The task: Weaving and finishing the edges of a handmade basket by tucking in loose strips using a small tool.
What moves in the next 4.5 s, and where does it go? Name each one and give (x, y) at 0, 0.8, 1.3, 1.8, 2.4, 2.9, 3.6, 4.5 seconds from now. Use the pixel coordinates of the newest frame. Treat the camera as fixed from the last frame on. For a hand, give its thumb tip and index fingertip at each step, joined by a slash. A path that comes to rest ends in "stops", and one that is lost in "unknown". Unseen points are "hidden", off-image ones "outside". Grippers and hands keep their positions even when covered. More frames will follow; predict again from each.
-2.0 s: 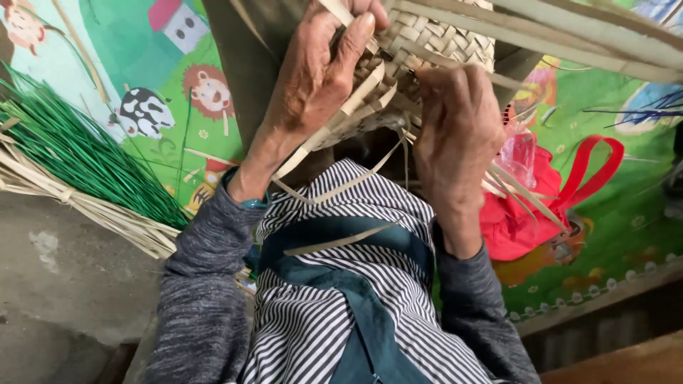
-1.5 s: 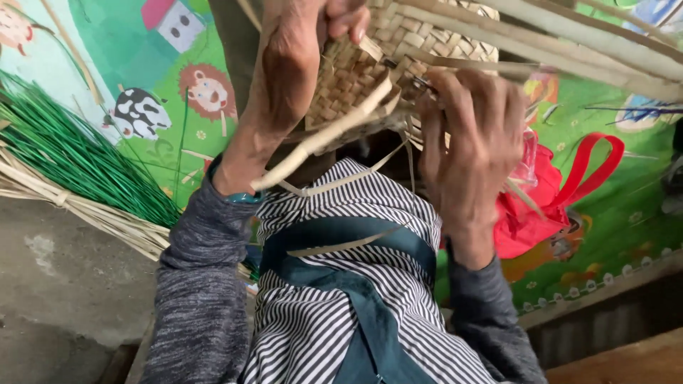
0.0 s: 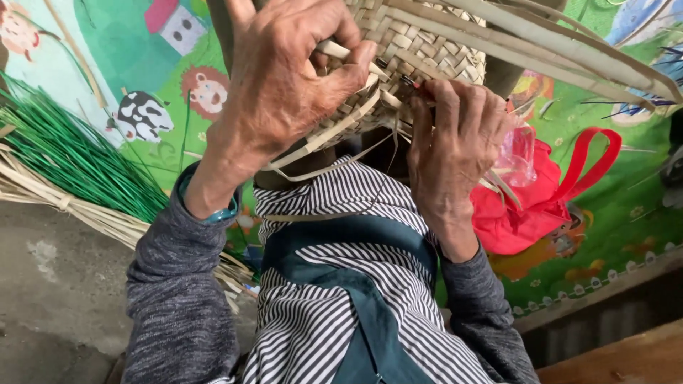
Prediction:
woven straw basket: (395, 61) (400, 63) (403, 65) (403, 65) (399, 44) (402, 46) (407, 62) (389, 53)
small red-handled metal tool: (424, 89) (430, 89) (441, 92) (461, 104) (419, 78) (425, 94) (463, 128) (439, 117)
left hand: (379, 47)/(346, 59) (374, 37)/(351, 53) (386, 43)/(362, 57) (402, 51)/(379, 53) (398, 51)/(385, 47) (407, 79)/(388, 64) (374, 90)/(384, 72) (356, 72)/(369, 68)
right hand: (418, 91)/(429, 79) (407, 80)/(439, 94) (405, 81)/(456, 98) (444, 98)/(455, 104) (404, 85)/(423, 79) (410, 99)/(420, 100) (451, 123)/(455, 121) (423, 114)/(441, 131)

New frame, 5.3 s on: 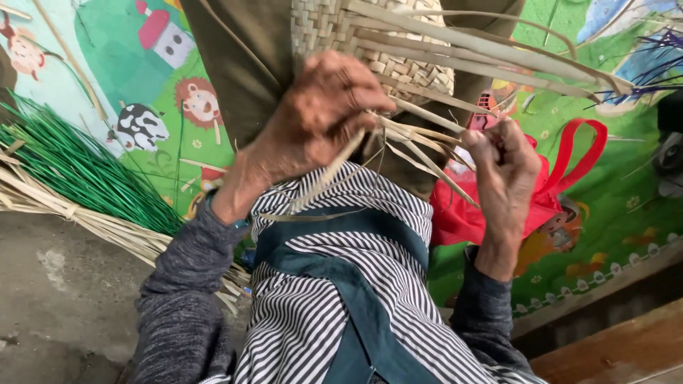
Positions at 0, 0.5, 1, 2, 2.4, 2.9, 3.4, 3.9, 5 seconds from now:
woven straw basket: (371, 59) (369, 55) (357, 37) (358, 40) (361, 44) (363, 50) (360, 54) (369, 52) (372, 51)
small red-handled metal tool: (493, 144) (481, 115) (464, 76) (406, 75) (407, 75) (403, 72) (413, 81) (417, 79) (434, 81)
left hand: (379, 122)/(389, 107) (373, 87)/(366, 60) (364, 5)/outside outside (372, 2)/outside (365, 63)/(361, 51) (366, 58)/(348, 62) (354, 43)/(347, 39) (371, 49)/(356, 39)
right hand: (466, 134)/(484, 154) (330, 122)/(349, 127) (465, 90)/(459, 69) (416, 84)/(410, 70) (407, 85)/(411, 77) (402, 80)/(401, 70) (396, 80)/(414, 80) (401, 75)/(422, 83) (417, 87)/(428, 81)

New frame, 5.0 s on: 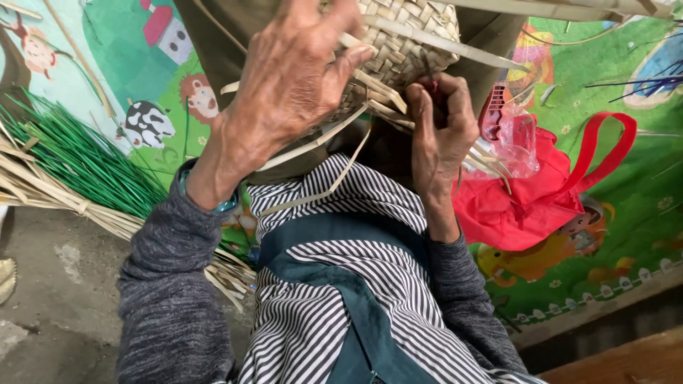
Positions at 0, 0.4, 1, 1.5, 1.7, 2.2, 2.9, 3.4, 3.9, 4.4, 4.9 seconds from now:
woven straw basket: (368, 53) (370, 58) (363, 57) (364, 62) (362, 62) (364, 64) (367, 69) (360, 56) (355, 42) outside outside
small red-handled metal tool: (432, 82) (428, 87) (425, 82) (402, 81) (396, 84) (398, 88) hidden hidden (510, 91) (502, 65) (493, 35)
left hand: (367, 51)/(352, 41) (368, 47)/(360, 40) (371, 49)/(366, 46) (368, 57)/(372, 39) (365, 60)/(369, 45) (379, 79)/(373, 55) (378, 95)/(368, 75) (375, 108)/(363, 64) (398, 42)/(384, 46) outside outside
right hand: (414, 88)/(425, 82) (414, 89)/(421, 88) (413, 88)/(415, 88) (392, 84)/(404, 69) (393, 85)/(398, 72) (391, 88)/(398, 78) (456, 129)/(458, 124) (446, 175)/(442, 169) (483, 102)/(486, 88) outside outside

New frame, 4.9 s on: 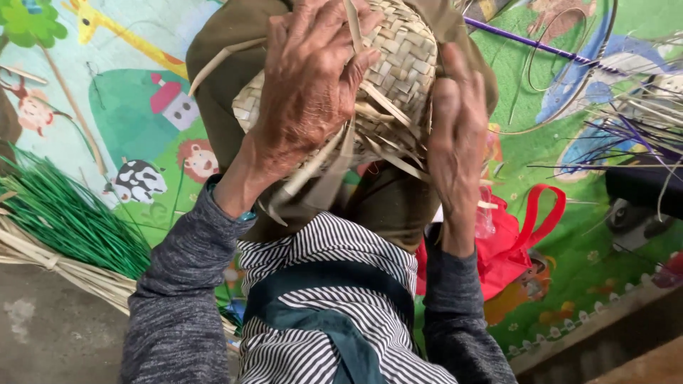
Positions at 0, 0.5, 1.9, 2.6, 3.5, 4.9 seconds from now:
woven straw basket: (341, 80) (341, 95) (339, 102) (337, 106) (337, 113) (341, 113)
small red-handled metal tool: (466, 138) (459, 116) (427, 120) (436, 133) (420, 116) hidden
left hand: (379, 51)/(381, 20) (369, 55)/(374, 7) (360, 58)/(370, 6) (366, 72)/(361, 62) (370, 70)/(370, 23) (382, 100)/(379, 96)
right hand: (446, 93)/(449, 53) (480, 141)/(467, 114) (449, 145)/(432, 121) (459, 152)/(444, 138) (447, 134)/(424, 111) (415, 128)/(422, 123)

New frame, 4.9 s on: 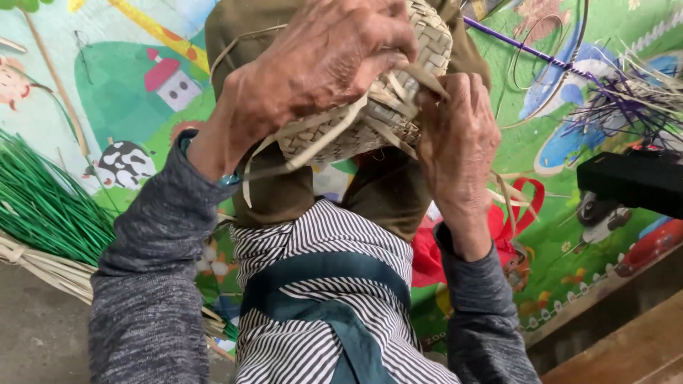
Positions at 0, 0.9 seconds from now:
left hand: (405, 64)/(401, 60) (397, 41)/(382, 40)
right hand: (429, 99)/(437, 92) (412, 84)/(445, 85)

